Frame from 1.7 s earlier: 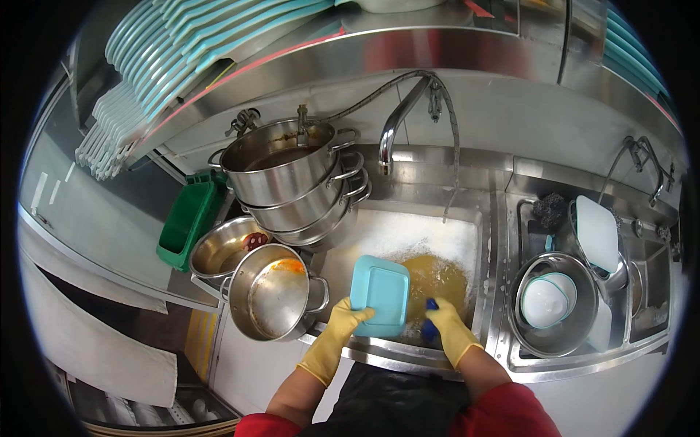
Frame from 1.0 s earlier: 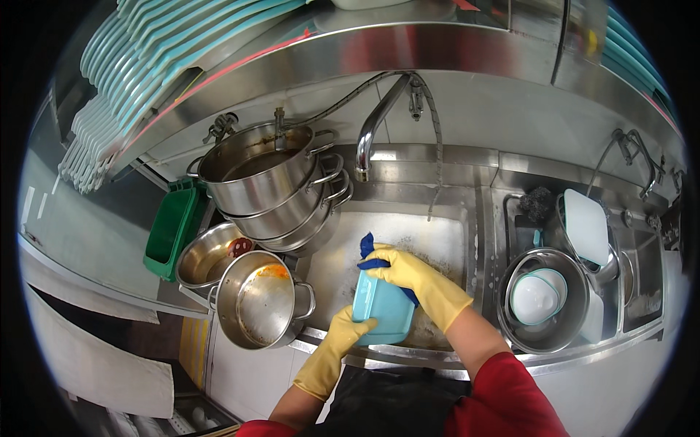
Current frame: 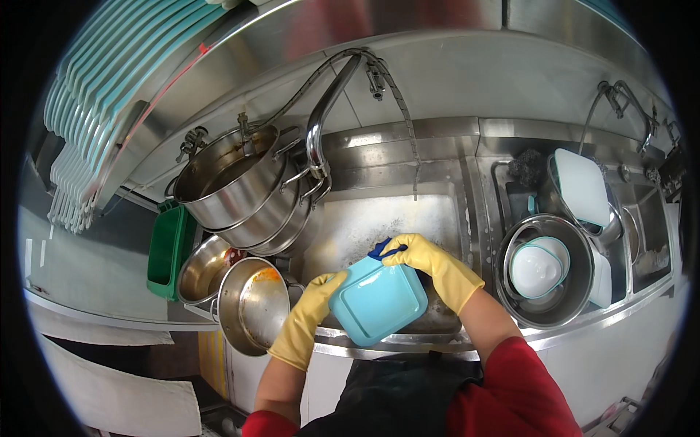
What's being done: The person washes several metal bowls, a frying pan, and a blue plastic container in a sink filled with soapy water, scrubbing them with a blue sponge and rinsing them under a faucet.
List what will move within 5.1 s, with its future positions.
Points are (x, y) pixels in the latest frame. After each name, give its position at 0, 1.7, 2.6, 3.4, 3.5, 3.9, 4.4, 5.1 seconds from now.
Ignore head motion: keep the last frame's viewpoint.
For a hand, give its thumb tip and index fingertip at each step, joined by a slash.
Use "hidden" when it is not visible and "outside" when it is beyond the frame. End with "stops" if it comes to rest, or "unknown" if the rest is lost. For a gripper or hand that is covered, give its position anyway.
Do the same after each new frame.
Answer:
turquoise square plate: (378, 299) (355, 273) (362, 270) (360, 282) (357, 282) (354, 280) (376, 283) (369, 285)
dark blue scrubbing cloth: (385, 251) (417, 305) (400, 279) (418, 306) (418, 306) (409, 303) (397, 258) (416, 276)
left hand: (345, 275)/(352, 286) (328, 292)/(331, 291) (339, 294)/(342, 289) (334, 298)/(336, 297) (331, 301)/(333, 299) (330, 300)/(332, 300) (354, 293)/(356, 289) (343, 290)/(343, 289)
right hand: (383, 267)/(383, 257) (421, 291)/(425, 292) (374, 307)/(361, 295) (403, 260)/(395, 248) (421, 273)/(413, 254) (410, 297)/(410, 292) (344, 270)/(340, 262) (402, 261)/(407, 254)

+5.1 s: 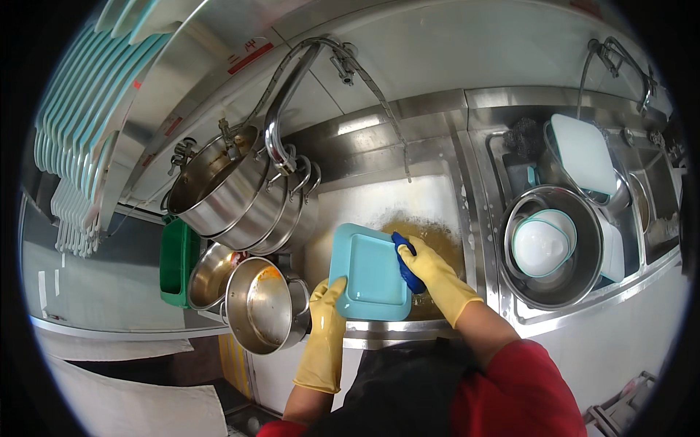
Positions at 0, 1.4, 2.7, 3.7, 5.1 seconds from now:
turquoise square plate: (370, 273) (371, 260) (382, 242) (489, 188) (489, 188)
dark blue scrubbing cloth: (408, 263) (416, 246) (434, 285) (436, 280) (413, 259)
left hand: (342, 281)/(342, 280) (348, 290)/(351, 286) (362, 263)/(362, 256) (366, 242)/(359, 233) (389, 279)/(392, 264)
right hand: (401, 246)/(406, 238) (412, 228)/(406, 219) (416, 310)/(406, 307) (422, 310)/(408, 302) (404, 273)/(400, 255)

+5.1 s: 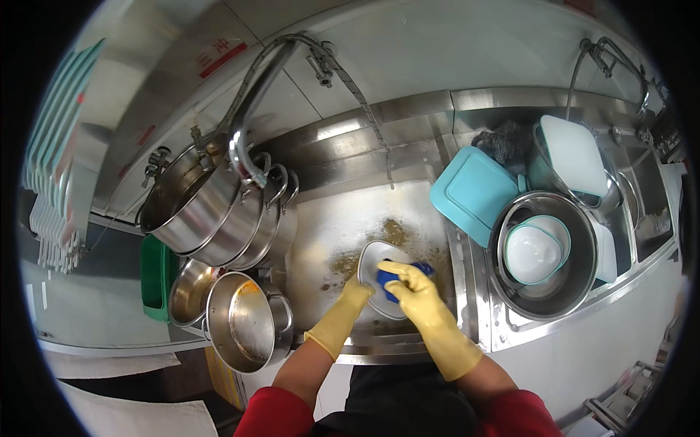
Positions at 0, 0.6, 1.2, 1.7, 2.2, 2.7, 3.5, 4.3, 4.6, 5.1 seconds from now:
dark blue scrubbing cloth: (398, 279) (387, 263) (363, 294) (393, 270) (356, 242) (379, 243) (405, 302) (410, 305) stops
white oval dish: (385, 280) (359, 265) (355, 255) (354, 278) (353, 287) (352, 286) (391, 244) (482, 157) stops
left hand: (374, 291)/(375, 275) (356, 282)/(350, 275) (368, 282)/(380, 278) (362, 293)/(378, 296) (378, 295)/(373, 273) (354, 295)/(370, 302) (376, 263)/(377, 257) (336, 274)/(324, 265) (340, 304)/(329, 297) (408, 263)/(399, 261)
right hand: (389, 287)/(383, 268) (372, 298)/(359, 278) (372, 309)/(348, 295) (379, 249)/(372, 240) (365, 257)/(345, 236) (370, 240)/(364, 222) (395, 281)/(395, 270) (409, 313)/(408, 298) stops

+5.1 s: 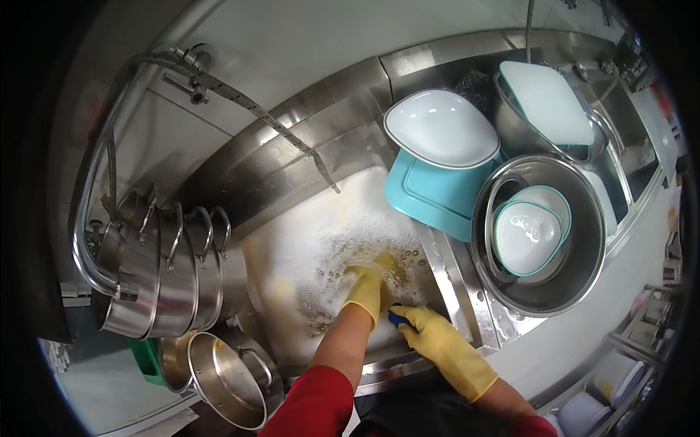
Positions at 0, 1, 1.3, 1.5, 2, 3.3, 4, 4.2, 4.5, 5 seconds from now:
dark blue scrubbing cloth: (398, 318) (402, 333) (408, 325) (385, 306) (352, 312) (397, 307) (405, 337) stops
small white bowl with blue band: hidden (404, 301) (380, 300) (366, 296) (364, 324) (370, 322) (451, 139) (451, 110) stops
left hand: (384, 262)/(374, 261) (394, 277)/(414, 283) (362, 275)/(394, 271) (333, 274)/(374, 265) (327, 302)/(365, 290) (342, 306)/(355, 297) (454, 163)/(455, 132) (358, 193)/(338, 171) (346, 281)/(325, 276) (385, 292)/(375, 282)
right hand: (403, 327)/(395, 310) (404, 340)/(395, 325) (416, 324)/(407, 303) (389, 307)/(378, 280) (350, 324)/(342, 296) (392, 277)/(382, 282) (400, 320)/(394, 314) (401, 323)/(393, 315) (408, 326)/(402, 314) (408, 324)/(402, 312)

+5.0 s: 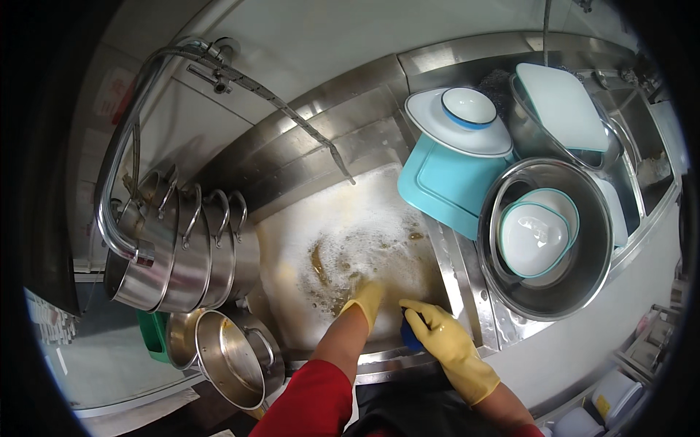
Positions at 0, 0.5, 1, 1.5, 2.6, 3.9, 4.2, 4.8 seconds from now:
dark blue scrubbing cloth: (412, 330) (403, 297) (363, 307) (368, 267) (400, 311) stops
small white bowl with teal rim: hidden (396, 298) (340, 284) (360, 285) (480, 109) stops
left hand: (394, 286)/(386, 275) (380, 299)/(386, 276) (318, 295)/(315, 275) (365, 298)/(376, 298) (325, 247)/(325, 239) (388, 243)/(384, 234) (408, 239)/(404, 228) (385, 252)/(388, 239)
right hand: (411, 316)/(407, 304) (414, 269)/(407, 261) (390, 314)/(363, 300) (367, 271)/(365, 233) (414, 327)/(402, 305) (419, 333)/(405, 308) (419, 334)/(405, 309) (421, 327)/(406, 304)

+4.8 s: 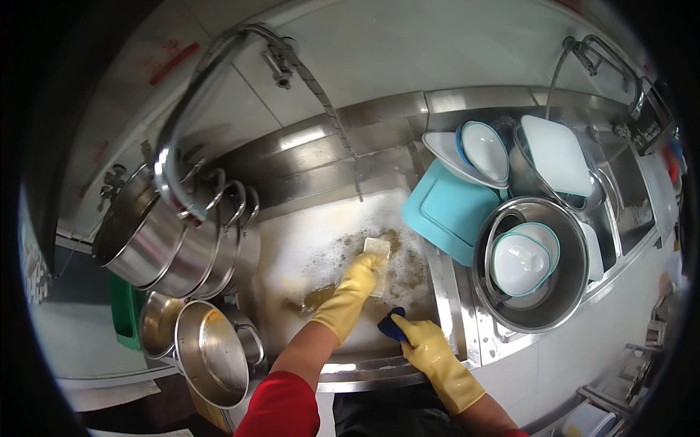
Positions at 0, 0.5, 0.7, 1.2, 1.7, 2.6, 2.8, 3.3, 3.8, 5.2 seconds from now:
dark blue scrubbing cloth: (393, 324) (380, 311) (370, 314) (341, 276) (356, 307) (392, 324) (396, 321) stops
small white rectangular sauce dish: (375, 262) (365, 277) (353, 285) (340, 316) (349, 282) (497, 190) (502, 172) stops
left hand: (377, 270)/(381, 258) (361, 307)/(371, 270) (341, 305)/(342, 261) (323, 313)/(319, 270) (332, 304)/(333, 270) (491, 201)/(493, 190) (459, 215)/(464, 206) (291, 282)/(278, 277) (342, 285)/(333, 279) (357, 316)/(349, 313)
right hand: (408, 341)/(396, 318) (374, 309)/(379, 282) (363, 315)/(365, 286) (342, 299)/(346, 292) (360, 318)/(367, 317) (401, 334)/(387, 321) (402, 334)/(390, 322) (406, 340)/(395, 325) stops

